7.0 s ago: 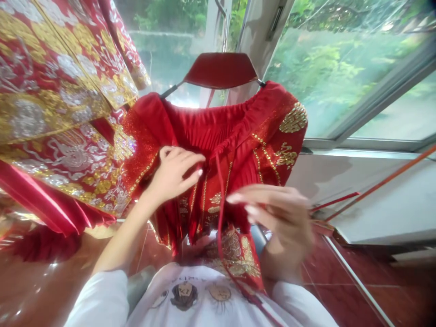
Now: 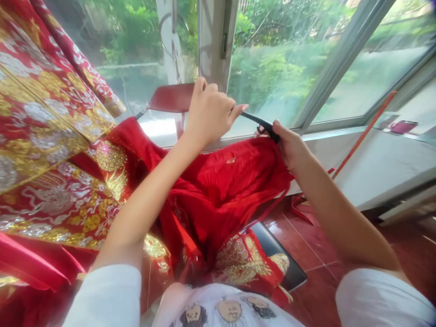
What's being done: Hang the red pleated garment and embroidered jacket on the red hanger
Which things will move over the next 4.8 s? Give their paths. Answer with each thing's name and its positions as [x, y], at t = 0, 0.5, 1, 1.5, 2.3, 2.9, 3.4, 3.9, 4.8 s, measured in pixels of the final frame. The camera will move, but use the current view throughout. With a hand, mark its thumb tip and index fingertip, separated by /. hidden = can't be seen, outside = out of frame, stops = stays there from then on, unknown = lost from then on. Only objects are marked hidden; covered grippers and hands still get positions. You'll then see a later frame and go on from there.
red pleated garment with gold embroidery: [204, 195] [203, 190] [186, 197] [186, 191] [186, 193] [187, 192] [186, 189] [183, 187] [184, 182]
left hand: [249, 103]/[228, 115] [246, 102]/[227, 115] [217, 106]/[220, 119] [130, 101]/[124, 117] [123, 115]/[132, 136] [117, 116]/[115, 143] [111, 99]/[120, 117] [121, 88]/[93, 117] [128, 99]/[111, 132]
right hand: [266, 119]/[256, 134] [266, 126]/[270, 123] [207, 149]/[210, 135] [236, 118]/[232, 111] [228, 106]/[242, 117] [228, 106]/[240, 117] unknown

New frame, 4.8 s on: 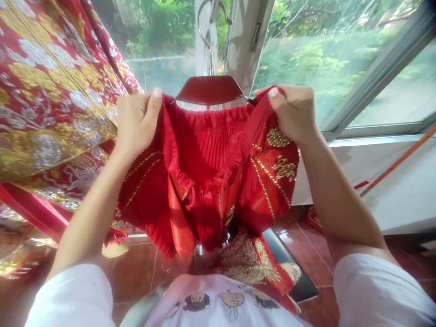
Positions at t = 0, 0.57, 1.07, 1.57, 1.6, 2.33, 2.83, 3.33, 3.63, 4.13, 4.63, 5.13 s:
left hand: [162, 87]/[142, 120] [206, 192]/[207, 178] [205, 210]/[190, 201] [174, 191]/[174, 194] [174, 193]/[176, 196] [216, 216]/[212, 211] [220, 212]/[214, 213] unknown
right hand: [270, 90]/[251, 104] [228, 187]/[249, 163] [242, 197]/[240, 195] [255, 203]/[258, 194] [253, 204]/[259, 195] [213, 199]/[222, 171] [213, 201]/[220, 171] [214, 198]/[220, 171] [208, 202]/[230, 179] [211, 216]/[215, 212] [211, 218]/[211, 225] [226, 224]/[235, 215]

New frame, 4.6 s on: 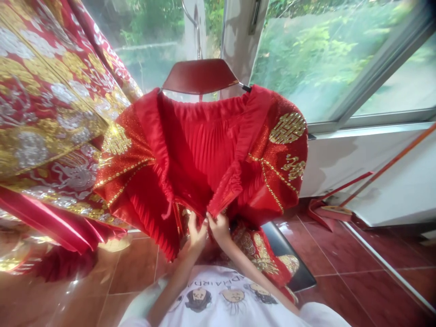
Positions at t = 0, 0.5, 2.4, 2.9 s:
left hand: [205, 216]/[202, 211] [206, 214]/[205, 211] [207, 217]/[210, 225] [202, 212]/[206, 211]
right hand: [208, 213]/[209, 220] [223, 220]/[232, 210] [206, 214]/[210, 222] [204, 211]/[205, 222]

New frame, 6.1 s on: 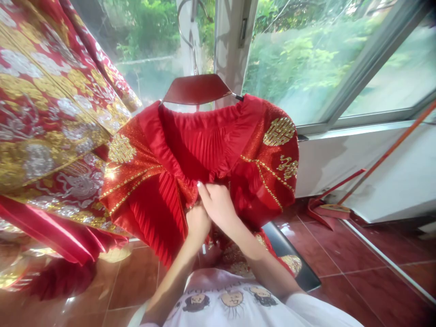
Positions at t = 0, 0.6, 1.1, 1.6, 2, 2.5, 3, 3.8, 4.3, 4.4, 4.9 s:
left hand: [205, 207]/[205, 209] [197, 204]/[204, 201] [196, 199]/[202, 206] [213, 214]/[221, 221] [211, 217]/[215, 234] [201, 211]/[207, 205] [198, 200]/[197, 196] [182, 205]/[183, 205] [155, 209]/[164, 211] [169, 206]/[176, 203] [209, 202]/[204, 210]
right hand: [195, 186]/[203, 202] [207, 212]/[213, 227] [222, 199]/[229, 191] [210, 206]/[209, 208] [206, 211]/[210, 212] [213, 205]/[209, 206] [206, 217]/[198, 218] [205, 212]/[205, 220] [213, 208]/[214, 214] [210, 210]/[208, 213] [220, 203]/[216, 191]

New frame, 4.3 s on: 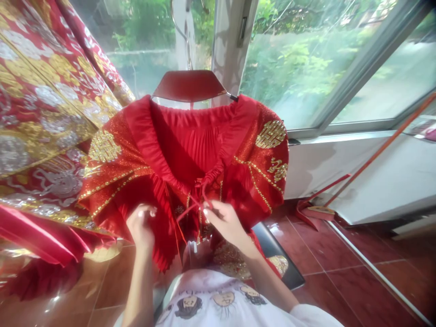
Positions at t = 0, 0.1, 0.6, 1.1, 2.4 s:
left hand: [142, 210]/[152, 212] [157, 208]/[165, 204] [199, 204]/[193, 212] [170, 184]/[172, 177] [152, 173]/[157, 173]
right hand: [203, 211]/[204, 216] [200, 212]/[197, 215] [210, 206]/[207, 193] [215, 179]/[208, 182] [224, 162]/[236, 172]

